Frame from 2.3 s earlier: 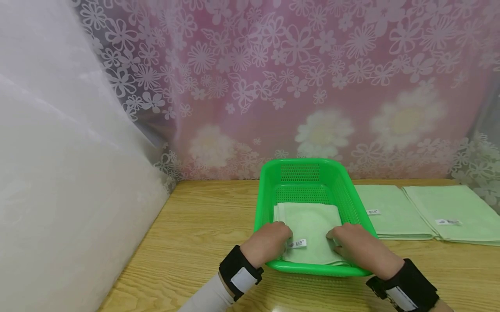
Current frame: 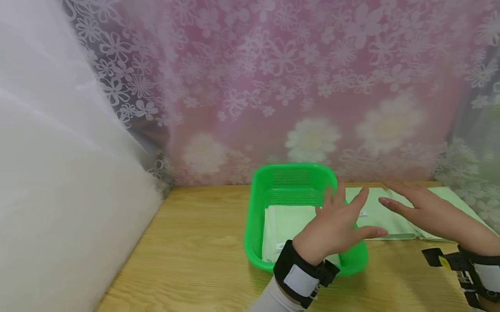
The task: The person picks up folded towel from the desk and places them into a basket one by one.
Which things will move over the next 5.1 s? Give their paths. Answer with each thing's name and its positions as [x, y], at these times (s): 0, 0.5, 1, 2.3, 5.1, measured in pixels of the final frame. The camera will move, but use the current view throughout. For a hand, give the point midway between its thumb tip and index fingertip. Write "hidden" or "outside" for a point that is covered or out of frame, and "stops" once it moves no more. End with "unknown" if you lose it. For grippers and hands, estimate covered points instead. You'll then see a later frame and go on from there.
folded light green towel: [380, 214] [380, 214] [380, 214] [370, 210] [389, 302]
left hand: [378, 207] [436, 210] [436, 236] [397, 251] unknown
right hand: [381, 190] [419, 185] unknown

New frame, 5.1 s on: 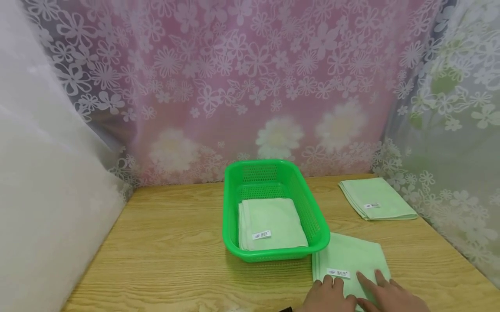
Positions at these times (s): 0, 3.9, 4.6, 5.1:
folded light green towel: [352, 264] [367, 274] [395, 262] [398, 242]
right hand: [359, 289] [382, 277] unknown

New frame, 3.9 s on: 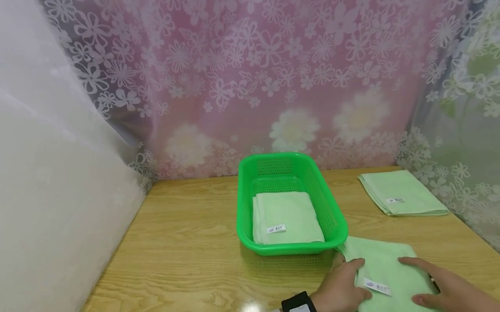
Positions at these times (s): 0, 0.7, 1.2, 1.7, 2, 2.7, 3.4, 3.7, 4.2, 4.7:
folded light green towel: [388, 274] [421, 263] [424, 242] [349, 209] [301, 196] [287, 199] [286, 210] [286, 213] stops

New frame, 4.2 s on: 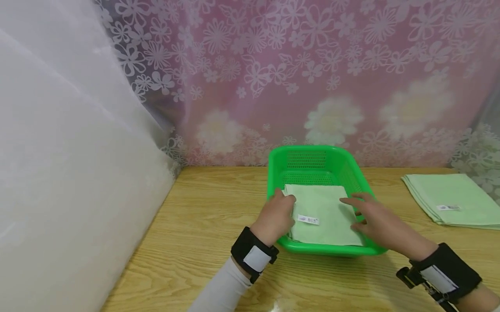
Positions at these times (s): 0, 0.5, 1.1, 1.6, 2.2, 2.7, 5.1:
left hand: [294, 214] [298, 226] [298, 228] [299, 227] [301, 190] [317, 188] [461, 238]
right hand: [347, 215] [340, 226] [339, 228] [338, 228] [337, 198] [355, 191] [473, 221]

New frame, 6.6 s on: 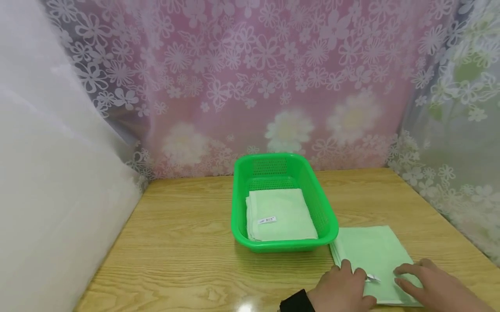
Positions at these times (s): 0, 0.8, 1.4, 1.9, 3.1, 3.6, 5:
folded light green towel: [375, 262] [380, 261] [385, 263] [408, 238] [266, 188] [274, 195] [278, 210]
left hand: [368, 291] [366, 269] [371, 271] [396, 241] [249, 186] [255, 195] [255, 216]
right hand: [396, 280] [389, 257] [395, 261] [415, 233] [285, 186] [291, 191] [299, 211]

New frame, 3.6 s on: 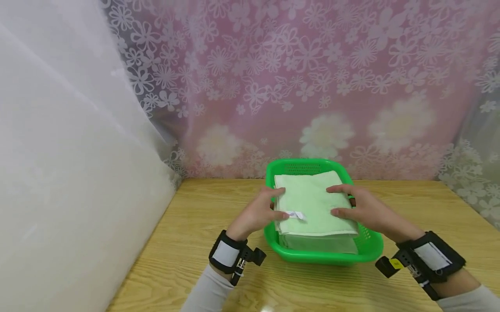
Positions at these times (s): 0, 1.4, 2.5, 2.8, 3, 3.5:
folded light green towel: [313, 204] [316, 219] [313, 222] [312, 222] [311, 221] hidden
left hand: [291, 201] [289, 223] [304, 237] stops
right hand: [331, 200] [336, 222] [324, 230] stops

